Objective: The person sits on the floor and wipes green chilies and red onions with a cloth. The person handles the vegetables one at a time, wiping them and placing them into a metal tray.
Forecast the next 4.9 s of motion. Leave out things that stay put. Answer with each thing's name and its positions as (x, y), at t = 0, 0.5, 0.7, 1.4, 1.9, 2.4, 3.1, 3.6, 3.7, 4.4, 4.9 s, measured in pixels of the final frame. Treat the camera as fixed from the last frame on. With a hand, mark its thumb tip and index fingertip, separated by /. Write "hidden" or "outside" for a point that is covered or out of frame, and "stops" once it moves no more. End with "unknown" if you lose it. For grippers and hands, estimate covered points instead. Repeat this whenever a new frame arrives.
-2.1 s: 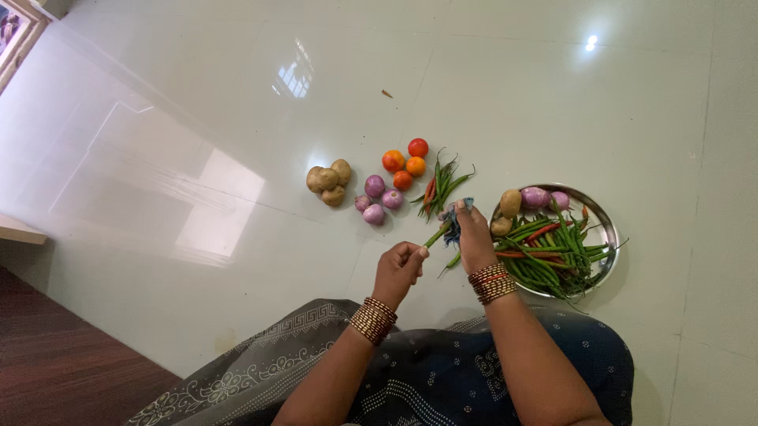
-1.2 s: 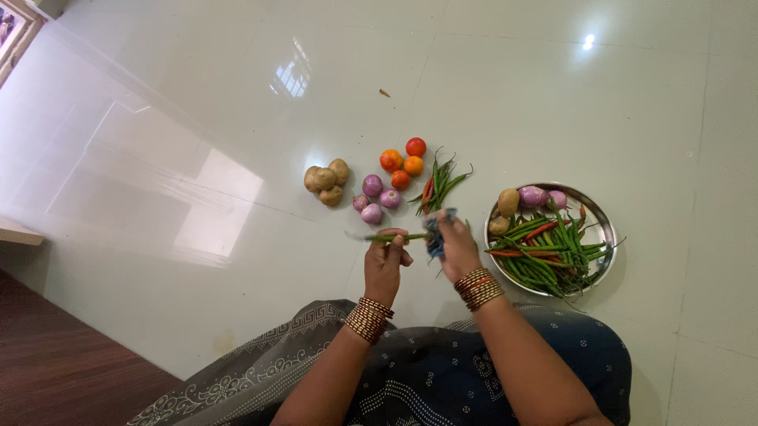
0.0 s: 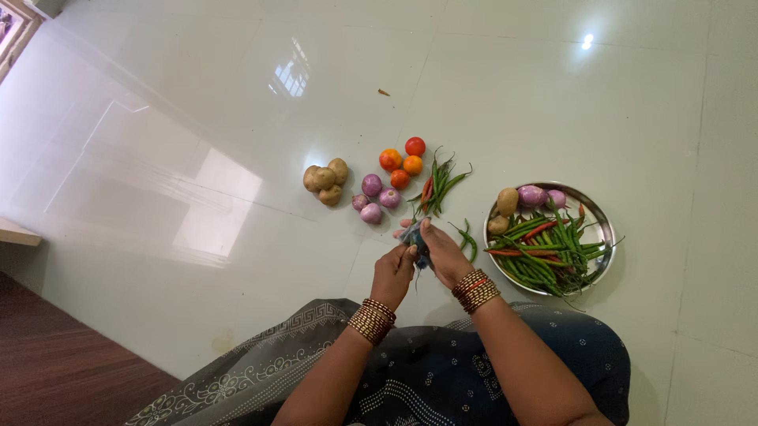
blue cloth: (416, 243) (429, 241) (418, 241) (426, 238) (440, 232) (425, 239) (425, 240) (415, 241) stops
green chili: (411, 246) (425, 242) (415, 242) (425, 243) (436, 243) (425, 244) (424, 243) (421, 243) stops
left hand: (415, 246)/(415, 264) (423, 253)/(423, 256) (415, 251)/(417, 257) (421, 254)/(426, 267) (432, 260)/(438, 268) (421, 250)/(428, 267) (420, 251)/(430, 267) (412, 248)/(421, 256) (413, 247)/(419, 262) stops
right hand: (429, 218)/(403, 224) (436, 213)/(417, 225) (426, 220)/(406, 237) (439, 215)/(422, 230) (451, 206)/(434, 220) (431, 215)/(417, 231) (432, 216)/(419, 229) (418, 223)/(410, 241) stops

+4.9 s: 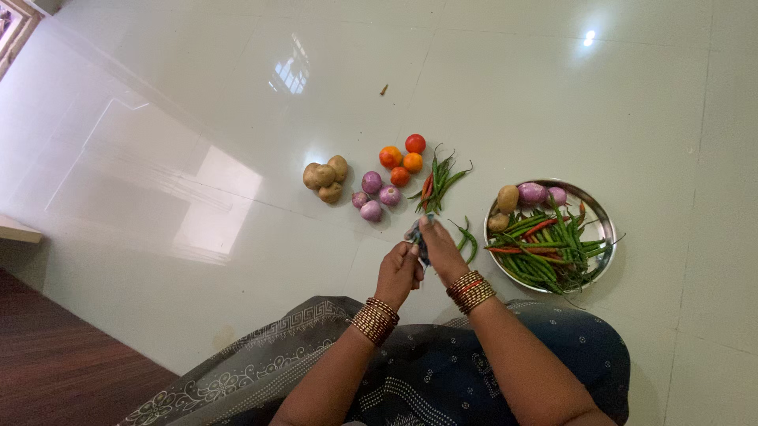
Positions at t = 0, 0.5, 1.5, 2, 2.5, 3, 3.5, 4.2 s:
blue cloth: (420, 238) (436, 231) (414, 237) hidden hidden hidden (415, 248) (421, 227)
green chili: (417, 240) (432, 242) (410, 215) (424, 175) hidden hidden hidden hidden
curved green chili: (471, 239) (471, 239) (471, 239) (471, 239) (471, 239) (466, 237) (411, 202) (423, 237)
left hand: (416, 247)/(420, 259) (423, 252)/(435, 268) (403, 231)/(409, 245) (431, 186)/(423, 190) (419, 190)/(412, 178) (445, 234)/(452, 230) (402, 220)/(398, 211) (428, 246)/(422, 242)
right hand: (425, 218)/(413, 233) (444, 206)/(430, 220) (413, 232)/(410, 243) (395, 271)/(402, 279) (376, 268)/(378, 263) (381, 287)/(383, 285) (415, 249)/(411, 251) (427, 218)/(413, 228)

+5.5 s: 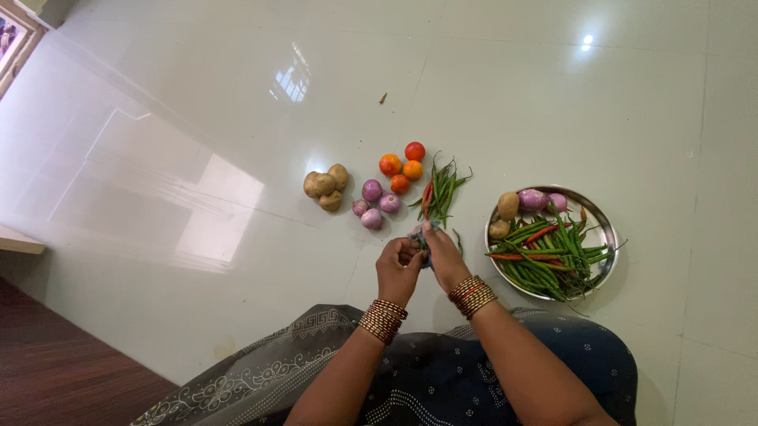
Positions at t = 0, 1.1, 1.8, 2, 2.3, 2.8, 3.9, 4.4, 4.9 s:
blue cloth: (422, 239) (441, 224) (441, 224) (431, 227) (421, 232) (423, 231) (440, 227) (426, 231) (425, 232)
curved green chili: (423, 246) (442, 239) (439, 239) (432, 238) hidden hidden (440, 239) (426, 241) (425, 240)
left hand: (424, 252)/(416, 246) (443, 259)/(437, 254) (439, 255)/(438, 253) (430, 252)/(429, 250) (425, 248)/(425, 248) (426, 246)/(428, 251) (436, 254)/(435, 256) (424, 247)/(426, 253) (423, 250)/(424, 250)
right hand: (431, 221)/(414, 235) (455, 206)/(438, 218) (450, 207)/(436, 220) (440, 214)/(425, 226) (428, 222)/(417, 234) (430, 219)/(417, 232) (448, 206)/(436, 219) (433, 216)/(419, 228) (433, 215)/(418, 230)

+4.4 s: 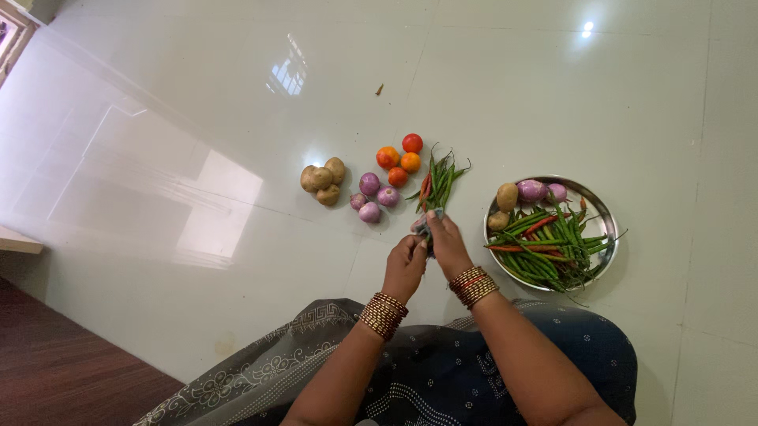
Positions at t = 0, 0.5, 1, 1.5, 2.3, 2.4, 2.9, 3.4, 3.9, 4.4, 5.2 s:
blue cloth: (426, 226) (426, 228) (447, 224) (423, 233) (434, 230) (442, 226) (421, 226) (427, 224) (435, 224) (417, 228) (428, 222)
curved green chili: (426, 237) (426, 236) (444, 237) (422, 239) (433, 235) (440, 235) (433, 234) stops
left hand: (425, 243)/(428, 249) (424, 246)/(425, 246) (434, 250)/(436, 252) (415, 238)/(421, 250) (431, 244)/(433, 251) (438, 249)/(440, 258) (419, 238)/(423, 254) (422, 238)/(426, 251) (431, 242)/(436, 256) (416, 234)/(424, 250) (428, 241)/(432, 254)
right hand: (434, 211)/(420, 224) (434, 210)/(419, 226) (455, 201)/(444, 212) (431, 211)/(415, 227) (445, 205)/(430, 220) (454, 201)/(439, 214) (426, 214)/(415, 227) (437, 209)/(420, 223) (444, 205)/(430, 218) (425, 214)/(412, 226) (439, 206)/(426, 218)

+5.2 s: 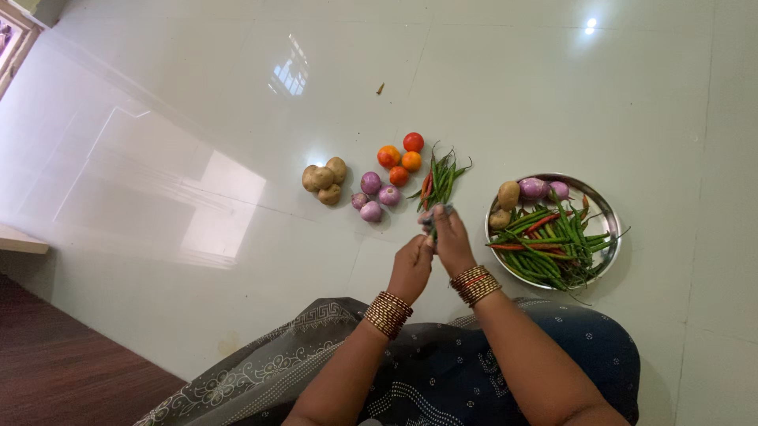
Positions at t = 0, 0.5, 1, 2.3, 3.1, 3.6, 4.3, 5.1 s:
right hand: (441, 206)/(427, 218) (421, 218)/(412, 231) (442, 204)/(429, 217) (446, 203)/(431, 218) (451, 205)/(436, 218) (455, 202)/(439, 215) (455, 201)/(434, 212) (459, 202)/(441, 216)

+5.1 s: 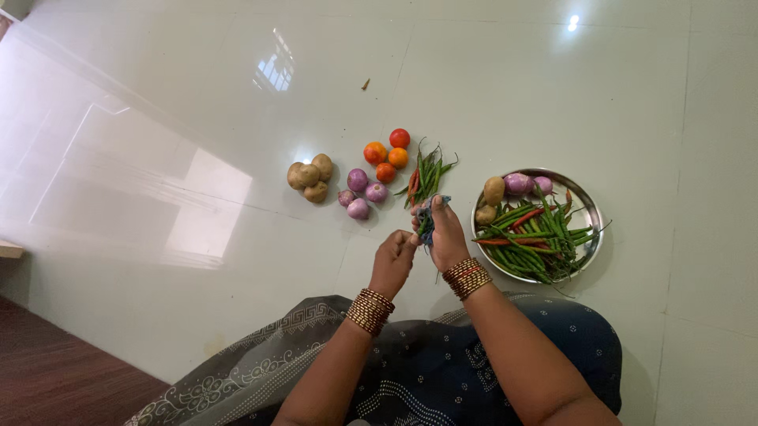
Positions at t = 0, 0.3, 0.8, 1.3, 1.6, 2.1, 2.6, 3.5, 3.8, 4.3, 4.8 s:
blue cloth: (426, 222) (409, 225) (414, 222) (429, 222) (409, 225) (428, 227) (409, 240) (413, 236) (418, 232) (421, 234) (409, 240)
curved green chili: (423, 226) (419, 226) (414, 225) (429, 232) (421, 227) (408, 218) (390, 221) (411, 236) (414, 233) (416, 236) hidden
left hand: (416, 236)/(418, 246) (404, 232)/(410, 248) (411, 234)/(416, 251) (428, 248)/(426, 266) (410, 234)/(412, 252) (397, 228)/(400, 235) (394, 225)/(396, 219) (409, 237)/(409, 240) (411, 239)/(412, 242) (420, 247)/(414, 248) (407, 242)/(405, 241)
right hand: (441, 197)/(425, 211) (417, 210)/(400, 224) (428, 204)/(406, 220) (443, 197)/(427, 211) (422, 209)/(404, 223) (426, 204)/(419, 208) (400, 224)/(396, 228) (417, 213)/(398, 225) (429, 207)/(406, 216) (426, 212)/(409, 223) (407, 224)/(392, 232)

